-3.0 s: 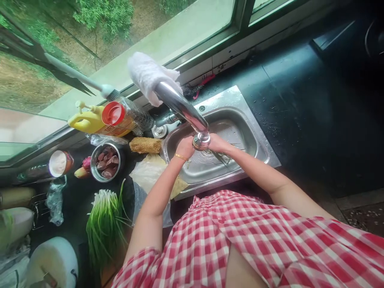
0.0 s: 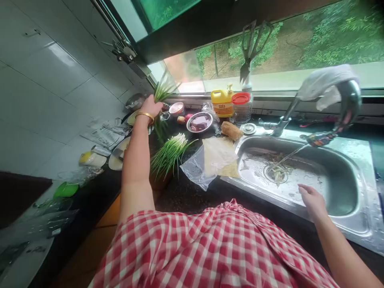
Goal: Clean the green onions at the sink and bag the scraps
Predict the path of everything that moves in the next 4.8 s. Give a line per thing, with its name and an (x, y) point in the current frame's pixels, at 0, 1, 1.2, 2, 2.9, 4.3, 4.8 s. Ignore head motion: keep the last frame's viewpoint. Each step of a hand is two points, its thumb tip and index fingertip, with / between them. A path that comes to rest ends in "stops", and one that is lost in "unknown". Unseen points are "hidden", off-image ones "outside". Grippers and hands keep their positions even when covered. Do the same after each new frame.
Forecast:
clear plastic bag: (197, 169) (197, 166) (196, 166) (281, 185) (379, 217) outside outside
left hand: (164, 103)/(159, 104) (206, 170)/(208, 164) (209, 161)/(210, 159) (289, 182)/(280, 182) (338, 180)/(349, 183) unknown
right hand: (299, 189)/(296, 187) (229, 152)/(232, 152) (223, 153)/(224, 153) (315, 194)/(319, 201) outside outside outside

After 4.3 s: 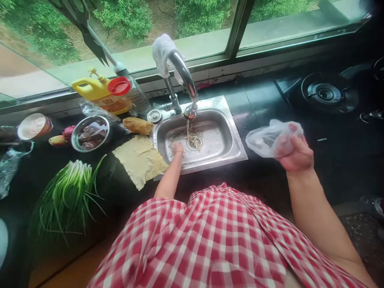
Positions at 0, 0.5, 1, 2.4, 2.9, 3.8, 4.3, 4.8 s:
clear plastic bag: (271, 140) (253, 148) (247, 146) (246, 144) (259, 142) (260, 143) (255, 146) (256, 148)
clump of green onion scraps: (193, 141) (194, 140) (199, 142) (243, 138) (249, 140) (262, 146) (253, 147) (253, 148)
right hand: (291, 136)/(291, 127) (269, 142)/(266, 137) (261, 138)/(259, 136) (252, 127)/(254, 126) (272, 137)/(272, 134) (274, 138)/(276, 139) (268, 150)/(269, 148) (266, 153)/(268, 151)

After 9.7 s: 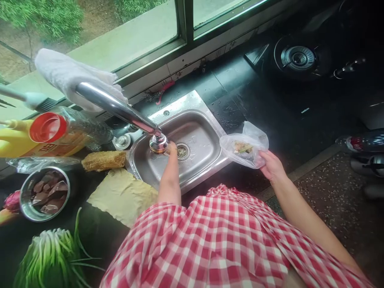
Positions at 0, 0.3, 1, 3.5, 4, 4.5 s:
clear plastic bag: (245, 147) (244, 146) (245, 147) (255, 134) stops
round metal sink strainer: (182, 151) (182, 151) (182, 151) (232, 131) (229, 132) (229, 136)
right hand: (257, 152)/(258, 149) (258, 151)/(258, 147) (257, 152)/(258, 148) (261, 128)/(254, 126) (258, 128)/(252, 126) (255, 131)/(252, 126)

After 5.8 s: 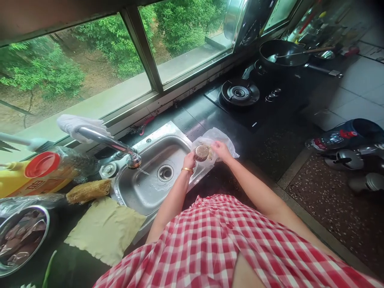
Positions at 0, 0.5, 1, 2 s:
round metal sink strainer: hidden hidden (201, 152) (161, 178)

